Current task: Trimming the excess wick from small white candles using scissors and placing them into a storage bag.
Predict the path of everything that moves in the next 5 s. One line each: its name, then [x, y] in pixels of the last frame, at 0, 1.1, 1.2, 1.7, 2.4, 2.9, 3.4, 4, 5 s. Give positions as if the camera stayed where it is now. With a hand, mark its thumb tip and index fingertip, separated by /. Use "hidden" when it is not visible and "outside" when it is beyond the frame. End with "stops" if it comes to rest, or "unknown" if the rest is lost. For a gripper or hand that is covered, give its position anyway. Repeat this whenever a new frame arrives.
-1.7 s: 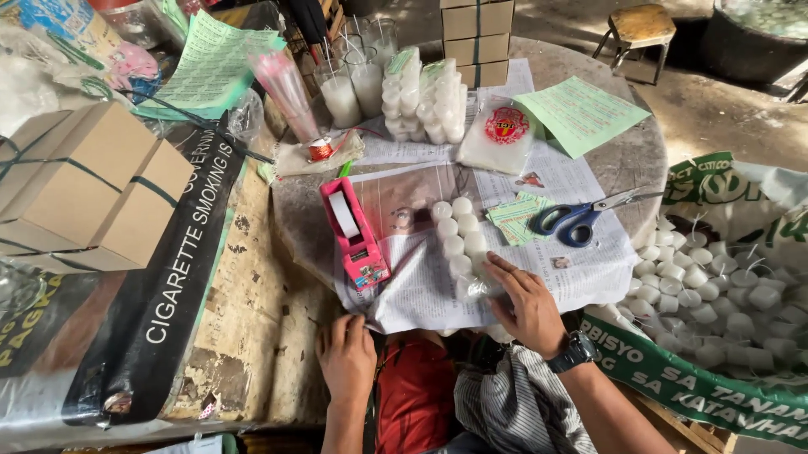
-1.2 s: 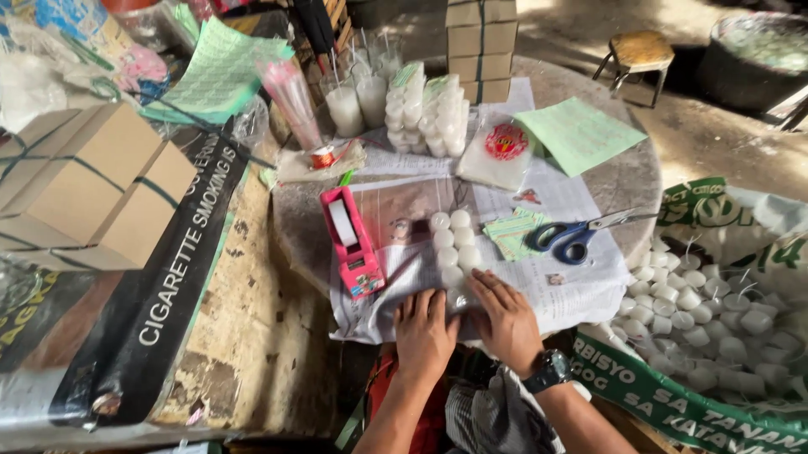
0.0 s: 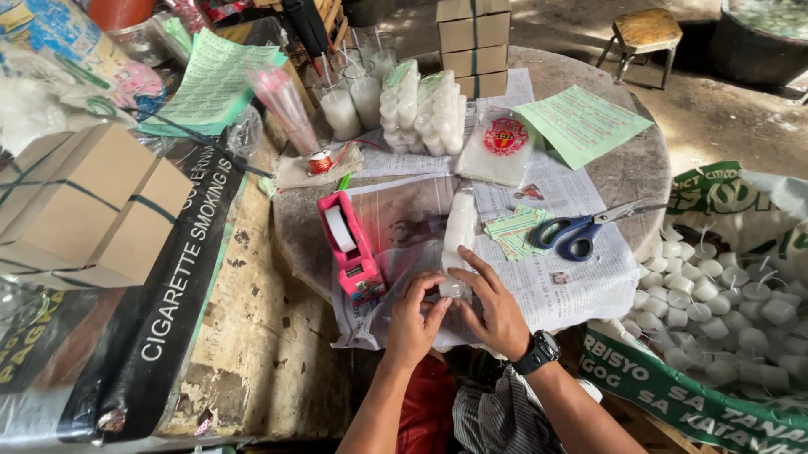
left hand: [450, 296]/[446, 276] [344, 246]/[333, 245] [343, 254]/[331, 249] [373, 302]/[368, 304] [427, 308]/[440, 310] [423, 293]/[442, 300] [435, 289]/[443, 282] [437, 307]/[421, 269] [447, 264]/[441, 269]

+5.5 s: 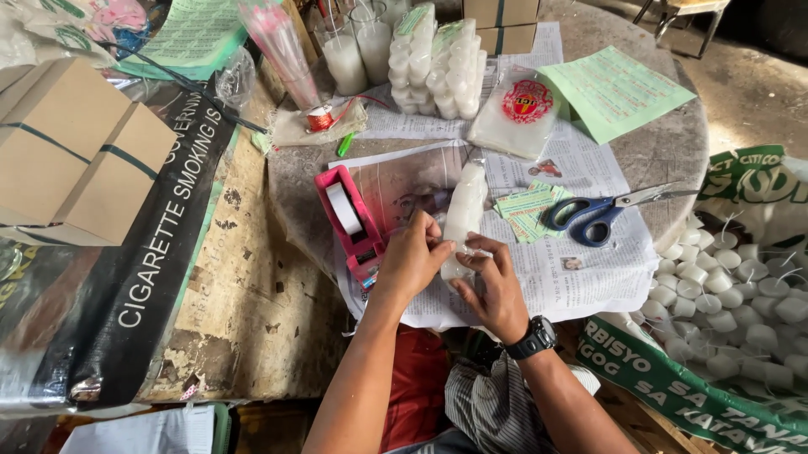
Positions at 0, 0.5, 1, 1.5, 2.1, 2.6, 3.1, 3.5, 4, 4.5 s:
plastic-wrapped pack of small white candles: [463, 222] [462, 224] [462, 224] [482, 240] [459, 234] [454, 229] [458, 221] [446, 225] [438, 224] [431, 229]
left hand: [449, 248]/[435, 239] [440, 262]/[450, 248] [450, 288]/[443, 252] [446, 316]/[435, 284] [455, 297]/[435, 255] [440, 283]/[427, 252] [471, 283]/[469, 262] [457, 282]/[454, 269] [445, 276]/[440, 280] [429, 276]/[430, 280]
right hand: [453, 281]/[460, 258] [453, 281]/[457, 246] [451, 285]/[459, 251] [490, 282]/[509, 253] [477, 277]/[479, 246] [474, 284]/[469, 250] [467, 291]/[467, 251] [465, 286]/[458, 255] [452, 286]/[448, 260] [444, 279]/[444, 261]

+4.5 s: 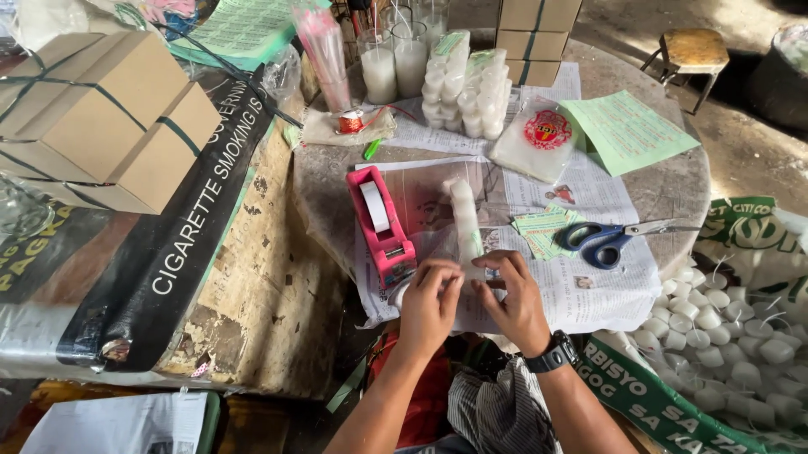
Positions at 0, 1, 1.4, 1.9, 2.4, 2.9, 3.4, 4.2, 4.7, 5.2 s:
pink tape dispenser: [381, 224] [381, 219] [378, 202] stops
left hand: [461, 275]/[460, 279] [404, 259]/[380, 240] [373, 204]/[367, 213] [353, 222]/[337, 203] [367, 246]/[373, 245] [345, 248]/[348, 246] [436, 294]/[455, 296] [459, 286]/[472, 278] [453, 284]/[466, 276] [459, 280]/[457, 258]

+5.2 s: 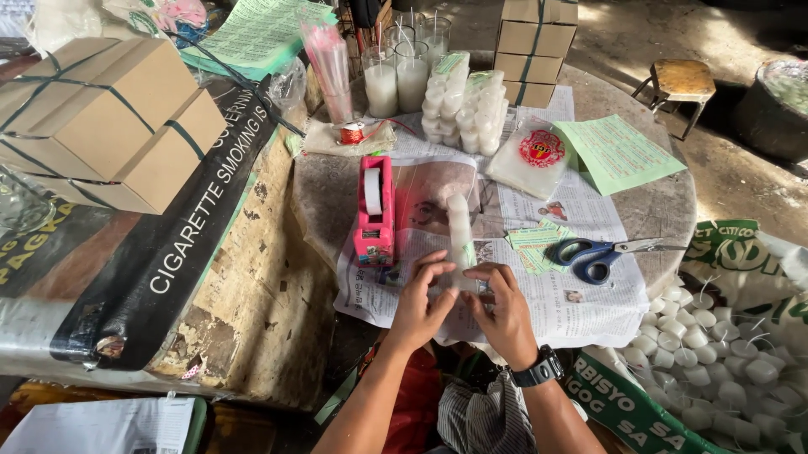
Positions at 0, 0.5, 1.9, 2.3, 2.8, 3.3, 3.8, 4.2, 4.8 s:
plastic-wrapped pack of small white candles: [461, 242] [461, 243] [458, 242] [453, 243] [457, 243] [447, 247] [467, 265] [492, 225] [485, 239]
left hand: [456, 289]/[454, 267] [461, 262]/[453, 265] [465, 302]/[466, 268] [479, 323]/[452, 268] [477, 313]/[453, 270] [440, 264]/[423, 247] [448, 303]/[429, 273] [447, 255]/[447, 251] [454, 203]/[443, 192]
right hand: [465, 290]/[466, 274] [463, 291]/[466, 274] [472, 298]/[465, 281] [468, 295]/[462, 277] [468, 297]/[467, 268] [498, 278]/[487, 258] [486, 255]/[481, 251] [518, 233]/[520, 207] [511, 284]/[523, 259]

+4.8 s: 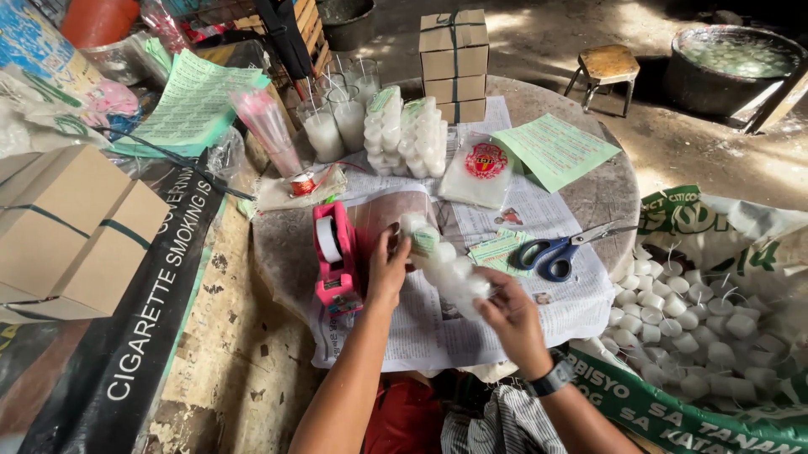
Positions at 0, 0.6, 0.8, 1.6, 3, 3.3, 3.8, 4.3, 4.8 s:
plastic-wrapped pack of small white candles: [444, 264] [427, 266] [425, 268] stops
left hand: [409, 235]/[397, 225] [407, 285]/[414, 267] [405, 302]/[408, 282] [432, 323]/[422, 308] [334, 271]/[320, 277] [333, 264]/[332, 270] [313, 292]/[305, 267] [337, 299]/[338, 302] [384, 329]/[387, 331]
right hand: [476, 305]/[482, 276] [424, 320]/[419, 290] [424, 322]/[421, 295] [421, 325]/[422, 299] [427, 318]/[425, 300] [427, 319]/[425, 300] [429, 324]/[426, 305] [423, 320]/[421, 302] [423, 319]/[422, 299]

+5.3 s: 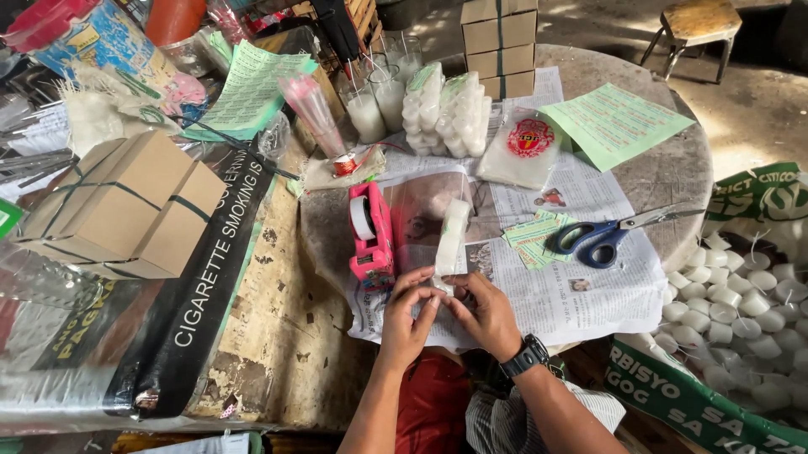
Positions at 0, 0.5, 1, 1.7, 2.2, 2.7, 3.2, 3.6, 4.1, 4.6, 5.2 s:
plastic-wrapped pack of small white candles: [449, 248] [451, 248] [453, 247] [455, 250] [450, 251] [450, 252] [447, 254] [447, 253] [448, 253] [468, 266] [458, 251]
left hand: [436, 296]/[443, 295] [440, 290]/[437, 291] [439, 286]/[439, 285] [448, 279]/[442, 276] [441, 277]/[430, 263] [420, 271]/[428, 268] [442, 306]/[429, 273] [456, 326]/[426, 283] [450, 318]/[428, 290] [456, 324]/[428, 289] [466, 307]/[461, 275]
right hand: [444, 299]/[447, 285] [446, 303]/[448, 286] [444, 298]/[446, 282] [450, 297]/[457, 286] [447, 302]/[453, 292] [447, 303]/[453, 282] [442, 305]/[441, 278] [442, 304]/[439, 276] [455, 294]/[446, 279] [506, 281]/[505, 259] [484, 310]/[469, 268]

